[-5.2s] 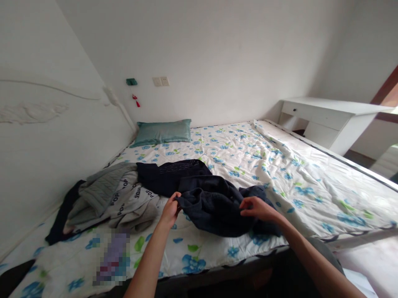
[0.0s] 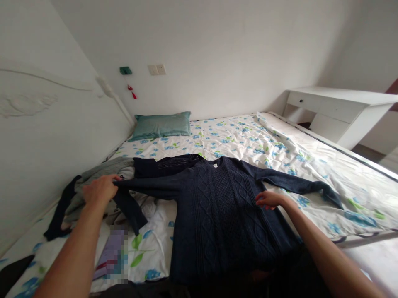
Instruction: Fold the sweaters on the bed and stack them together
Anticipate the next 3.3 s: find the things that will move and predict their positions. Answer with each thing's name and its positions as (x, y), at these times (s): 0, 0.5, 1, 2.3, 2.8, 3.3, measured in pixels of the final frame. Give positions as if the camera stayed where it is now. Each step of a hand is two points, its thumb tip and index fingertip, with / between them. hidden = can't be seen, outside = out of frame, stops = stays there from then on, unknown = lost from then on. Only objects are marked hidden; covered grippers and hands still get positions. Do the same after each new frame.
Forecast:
left hand: (114, 184)/(115, 181) (96, 183)/(97, 195) unknown
right hand: (257, 206)/(255, 203) (258, 207)/(255, 204) (281, 189)/(285, 194) (333, 245)/(335, 247) (349, 235)/(349, 234) (267, 183)/(264, 180)

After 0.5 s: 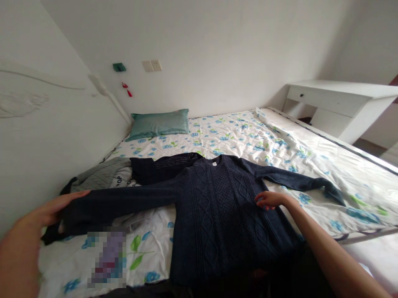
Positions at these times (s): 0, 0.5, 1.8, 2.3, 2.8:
right hand: (258, 207)/(255, 203) (282, 188)/(285, 193) (335, 244)/(337, 246) (351, 233)/(351, 232) (267, 182)/(264, 178)

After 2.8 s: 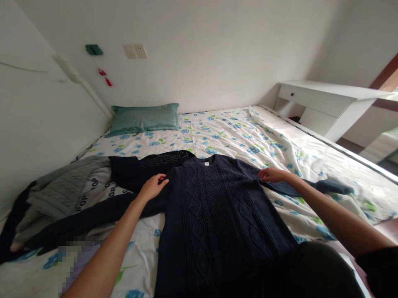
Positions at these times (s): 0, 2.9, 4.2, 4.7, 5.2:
left hand: (167, 180)/(166, 178) (148, 212)/(144, 209) unknown

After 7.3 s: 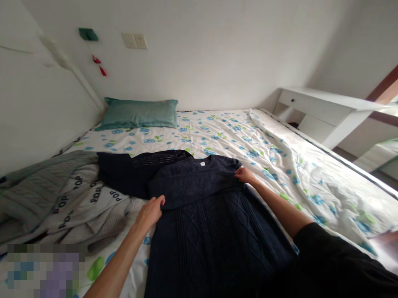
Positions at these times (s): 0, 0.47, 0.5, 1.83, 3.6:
left hand: (155, 209)/(163, 205) (158, 210)/(159, 206) (159, 209)/(159, 207) (158, 208)/(154, 209) (164, 211)/(159, 210)
right hand: (237, 175)/(237, 174) (243, 183)/(245, 178) (244, 186)/(246, 179) (242, 178)/(241, 177) (239, 180)/(242, 178)

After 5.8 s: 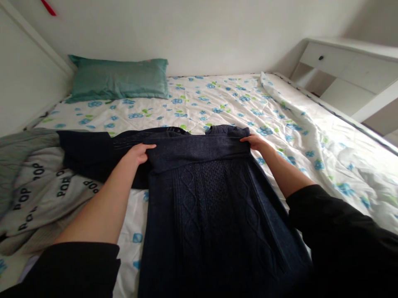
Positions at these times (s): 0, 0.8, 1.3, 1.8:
navy cable-knit sweater: (211, 199) (225, 267) (228, 270) (227, 251)
left hand: (158, 140)/(154, 137) (111, 291)/(121, 264) (151, 277)/(141, 246) outside
right hand: (238, 141)/(240, 136) (296, 212)/(288, 207) (293, 237)/(288, 225) (333, 255)/(322, 254)

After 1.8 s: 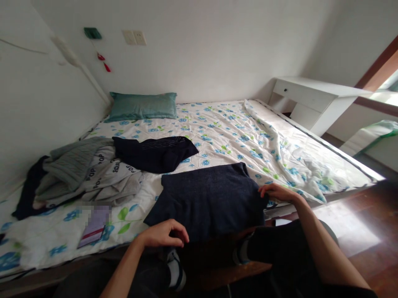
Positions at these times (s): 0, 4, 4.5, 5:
navy cable-knit sweater: (210, 200) (205, 179) (205, 180) (205, 183)
left hand: (182, 242)/(186, 241) (175, 193)/(174, 191) (180, 195)/(177, 193) (176, 197)/(175, 195)
right hand: (267, 196)/(262, 197) (248, 174)/(245, 176) (243, 178)/(249, 179) (240, 181)/(244, 183)

